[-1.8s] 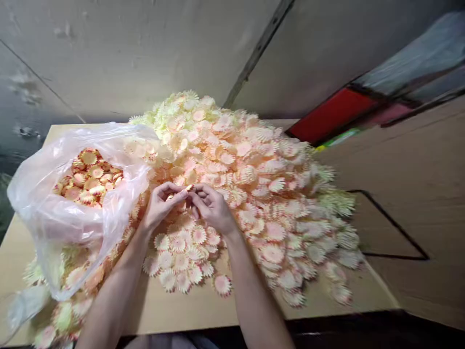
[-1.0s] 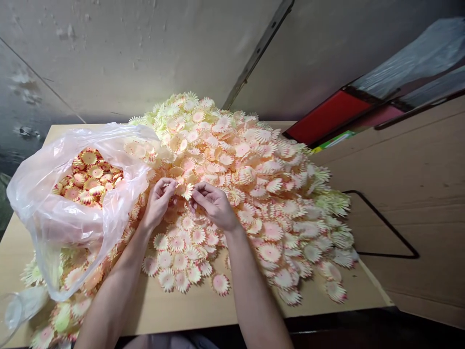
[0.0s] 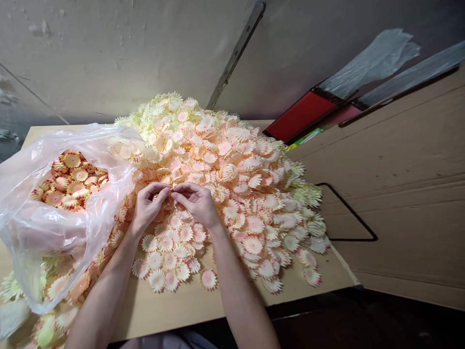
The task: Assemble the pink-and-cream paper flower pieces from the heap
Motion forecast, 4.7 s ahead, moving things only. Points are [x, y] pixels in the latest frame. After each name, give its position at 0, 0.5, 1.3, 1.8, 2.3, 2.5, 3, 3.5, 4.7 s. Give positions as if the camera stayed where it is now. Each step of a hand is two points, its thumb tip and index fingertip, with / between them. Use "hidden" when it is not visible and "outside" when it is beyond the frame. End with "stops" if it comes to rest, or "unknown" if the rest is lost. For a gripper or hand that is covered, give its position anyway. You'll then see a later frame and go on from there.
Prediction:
right hand: [172, 196]/[173, 192] [176, 193]/[180, 191] [176, 193]/[181, 192] [178, 191]/[182, 191] [183, 189]/[186, 190] [179, 192]/[182, 191] [182, 192]/[184, 192] [192, 184]/[198, 187] [186, 183]/[189, 183]

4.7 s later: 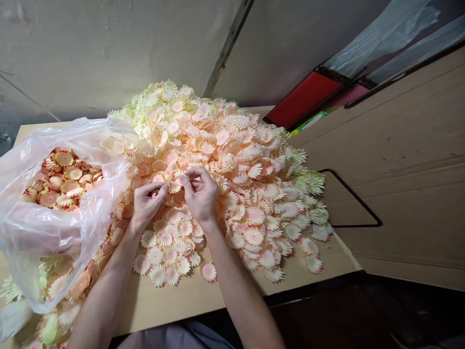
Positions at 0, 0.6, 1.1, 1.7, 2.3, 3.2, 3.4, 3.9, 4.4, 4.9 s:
pink-and-cream paper flower stack: [174, 185] [168, 182] [169, 184] [178, 197] [173, 180] [168, 179] stops
left hand: [168, 186]/[169, 190] [164, 182]/[165, 188] [172, 190]/[172, 189] [175, 197]/[175, 199] [169, 187]/[165, 177] [166, 183]/[165, 180] stops
right hand: [182, 176]/[185, 177] [186, 172]/[193, 170] [172, 183]/[170, 186] [256, 158]/[243, 157] [219, 235]/[210, 220] [166, 188]/[167, 188] [167, 188]/[166, 189] stops

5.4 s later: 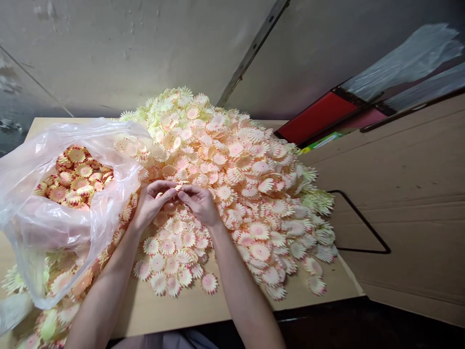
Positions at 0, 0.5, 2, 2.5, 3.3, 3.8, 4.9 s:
pink-tipped paper flower stack: hidden hidden [154, 183] [172, 193] [181, 188] stops
left hand: [177, 190]/[175, 187] [176, 190]/[175, 187] [160, 176]/[164, 186] [169, 182]/[166, 188] [176, 191]/[173, 192] stops
right hand: [179, 194]/[175, 193] [179, 193]/[176, 193] [208, 212]/[202, 213] [184, 196]/[180, 196] [177, 197]/[178, 194] stops

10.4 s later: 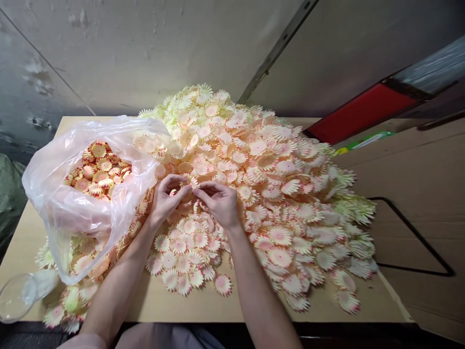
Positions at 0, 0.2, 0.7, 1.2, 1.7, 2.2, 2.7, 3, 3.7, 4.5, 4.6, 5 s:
pink-tipped paper flower stack: [193, 184] [194, 184] [198, 186] [198, 185] [194, 190] [195, 185] [206, 191] [207, 192] [194, 188] [191, 183] stops
left hand: [192, 186]/[186, 184] [192, 187]/[187, 185] [196, 192]/[195, 191] [193, 189]/[192, 189] [192, 190]/[189, 192] [192, 187]/[195, 188] [201, 196]/[202, 192] [203, 199]/[204, 196] [189, 193]/[190, 191] [190, 184]/[188, 184] [191, 186]/[189, 184] [194, 188]/[189, 185]
right hand: [193, 191]/[197, 189] [193, 191]/[202, 187] [197, 192]/[211, 189] [205, 184]/[215, 186] [238, 174]/[243, 184] [194, 192]/[198, 184] [217, 181]/[215, 182] [222, 178]/[220, 181] [248, 165]/[264, 165] [194, 187]/[198, 182] [196, 185]/[204, 186] [197, 186]/[209, 189]

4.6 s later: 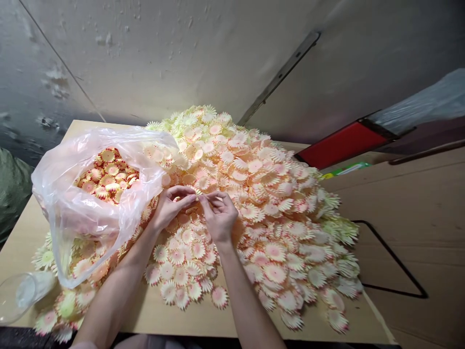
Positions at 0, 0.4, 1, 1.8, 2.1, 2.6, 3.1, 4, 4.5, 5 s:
pink-tipped paper flower stack: [198, 193] [199, 193] [188, 189] [185, 197] [195, 193] [199, 196] stops
left hand: [197, 196]/[194, 194] [199, 198]/[193, 195] [184, 185]/[188, 181] [185, 187]/[190, 197] [195, 193]/[193, 189] [200, 198]/[199, 194] stops
right hand: [201, 196]/[207, 197] [202, 197]/[213, 201] [180, 213]/[183, 206] [207, 198]/[212, 199] [201, 201]/[204, 202] [200, 204]/[205, 199] [200, 205]/[204, 199] [203, 200]/[208, 200] [202, 202]/[207, 200] [207, 200]/[214, 202]

